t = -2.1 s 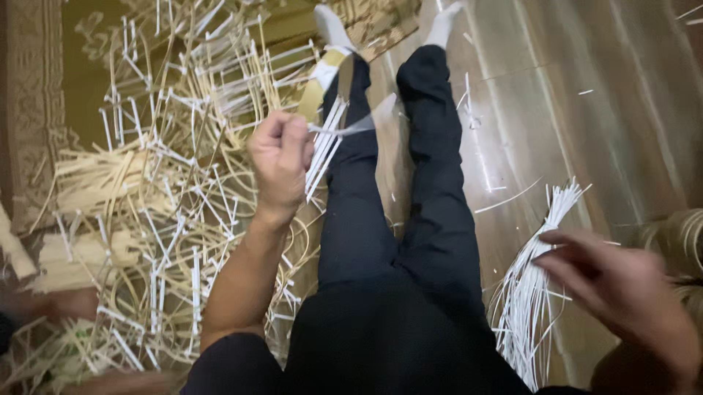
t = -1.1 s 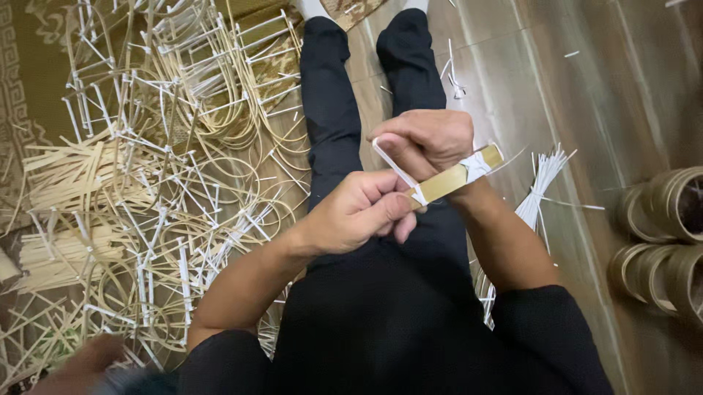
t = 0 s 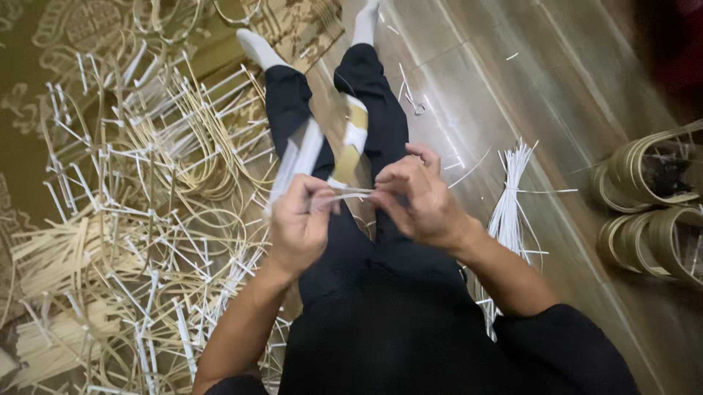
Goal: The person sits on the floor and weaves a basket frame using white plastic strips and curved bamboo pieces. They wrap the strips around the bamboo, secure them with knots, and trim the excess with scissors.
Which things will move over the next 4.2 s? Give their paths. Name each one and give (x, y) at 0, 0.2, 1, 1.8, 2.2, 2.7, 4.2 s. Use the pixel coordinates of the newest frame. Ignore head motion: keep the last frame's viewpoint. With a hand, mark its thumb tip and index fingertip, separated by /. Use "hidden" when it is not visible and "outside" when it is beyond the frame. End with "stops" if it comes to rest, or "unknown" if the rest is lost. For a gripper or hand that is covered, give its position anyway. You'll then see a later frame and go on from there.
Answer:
curved bamboo frame with white ties: (327, 154) (349, 157) (353, 149) (369, 193) (338, 166) (309, 150) (352, 176)
white plastic strip: (349, 194) (342, 198) (346, 193) (315, 189) (330, 175) (381, 180) (368, 251)
left hand: (328, 187)/(327, 192) (323, 184)/(322, 198) (343, 191)/(334, 198) (334, 218)/(345, 220) (364, 213)/(367, 214) (340, 186)/(334, 189) (328, 237)/(325, 236)
right hand: (372, 199)/(383, 180) (366, 198)/(373, 183) (357, 209)/(356, 189) (325, 182)/(325, 172) (350, 204)/(348, 170) (384, 199)/(381, 168) (384, 190)/(373, 177)

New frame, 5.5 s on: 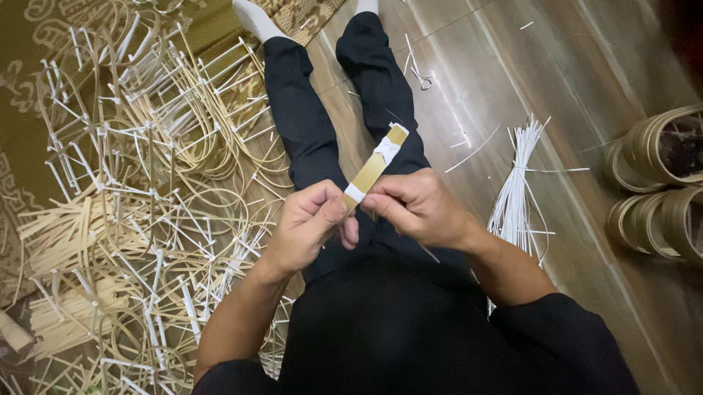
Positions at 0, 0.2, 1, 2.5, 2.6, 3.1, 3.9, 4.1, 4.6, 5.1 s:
curved bamboo frame with white ties: (375, 167) (374, 166) (361, 158) (316, 156) (328, 131) (321, 180) (296, 189) (243, 185) (280, 230) (314, 243)
white plastic strip: (368, 203) (372, 208) (369, 205) (344, 193) (336, 184) (320, 192) (292, 178) (121, 111) (363, 168) (394, 190)
left hand: (337, 202)/(345, 213) (341, 200)/(347, 212) (345, 204)/(343, 215) (352, 193)/(361, 194) (325, 182)/(334, 181) (281, 174)/(289, 189) (256, 170)/(245, 167) (114, 164)/(128, 164) (327, 157)/(334, 157) (358, 173)/(357, 161)
right hand: (369, 200)/(363, 204) (370, 207)/(369, 214) (370, 209)/(368, 216) (341, 206)/(327, 171) (355, 201)/(345, 169) (350, 200)/(351, 169) (321, 181)/(320, 154) (422, 175)/(425, 143) (369, 160)/(362, 144) (363, 173)/(354, 169)

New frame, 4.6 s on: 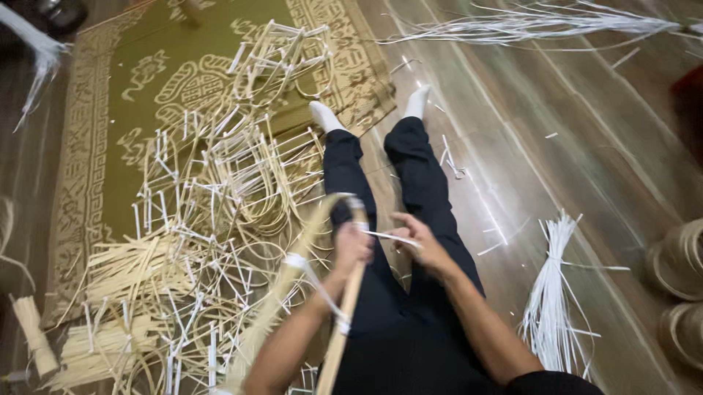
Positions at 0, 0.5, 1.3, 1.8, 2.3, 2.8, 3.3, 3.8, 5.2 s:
curved bamboo frame with white ties: (305, 287) (337, 303) (333, 309) (326, 341) (330, 345) (324, 338) (331, 336) (332, 334) (317, 346)
white plastic strip: (390, 237) (417, 261) (393, 254) (378, 253) (385, 263) (380, 259) (381, 258) (382, 255) (365, 267)
left hand: (358, 225)/(364, 226) (384, 241)/(385, 231) (388, 263)/(389, 259) (367, 253)/(365, 251) (382, 275)/(382, 268) (379, 263)/(377, 259) (387, 254)/(377, 246) (389, 245)/(380, 240) (357, 270)/(357, 268)
right hand: (395, 230)/(391, 217) (389, 241)/(382, 238) (387, 239)/(380, 236) (385, 255)/(379, 247) (390, 264)/(383, 259) (384, 263)/(379, 258) (387, 262)/(380, 253) (387, 259)/(379, 253) (374, 277)/(366, 273)

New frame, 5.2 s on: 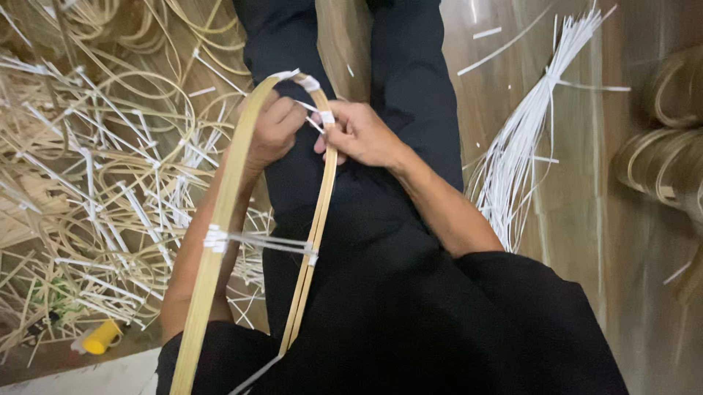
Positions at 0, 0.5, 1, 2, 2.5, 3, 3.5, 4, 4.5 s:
curved bamboo frame with white ties: (258, 233) (258, 230) (161, 184) (153, 108) (172, 145) (183, 148) (191, 143) (205, 152) hidden
white plastic strip: (310, 112) (276, 49) (181, 54) outside (169, 37) (236, 56) (220, 76) hidden hidden
black scissors: hidden hidden hidden (474, 153) (357, 145) (229, 153) (237, 151) (295, 152) (484, 82)
left hand: (297, 116)/(296, 114) (187, 91)/(194, 97) (218, 103)/(235, 101) (132, 139)/(148, 137) (152, 177)/(141, 142) (169, 188)/(174, 160) (189, 189)/(194, 160) (203, 171)/(209, 149) unknown
right hand: (324, 128)/(312, 120) (323, 122)/(308, 110) (442, 109)/(436, 88) (467, 167)/(468, 162) (341, 150)/(340, 122) (255, 173)/(236, 139) (257, 162)/(250, 133) (288, 166)/(316, 163) (471, 73)/(461, 102)

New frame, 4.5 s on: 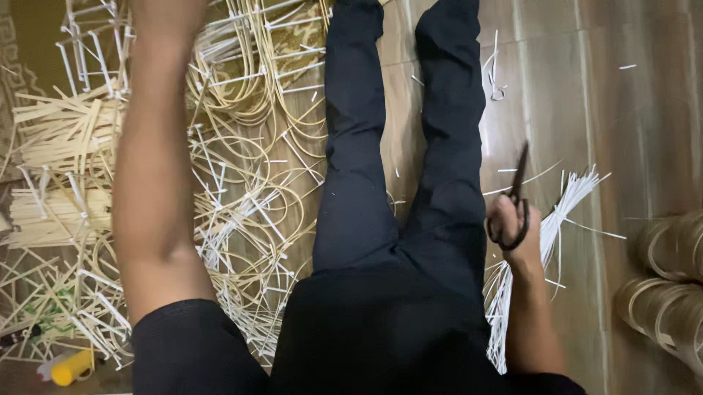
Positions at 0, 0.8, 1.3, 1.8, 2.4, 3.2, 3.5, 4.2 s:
bunch of curved bamboo frames: hidden (230, 53) (222, 56) (187, 97) (237, 181) (267, 171) (256, 173) (209, 176)
curved bamboo frame with white ties: hidden hidden hidden (250, 90) (289, 146) (303, 143) (294, 136) (290, 161)
right hand: (502, 198)/(491, 217) (483, 218)/(479, 227) (476, 224)/(475, 233) (474, 217)/(477, 225) (361, 201)/(360, 181) (317, 186)/(324, 171) (297, 186)/(309, 164) (298, 194)/(297, 169)

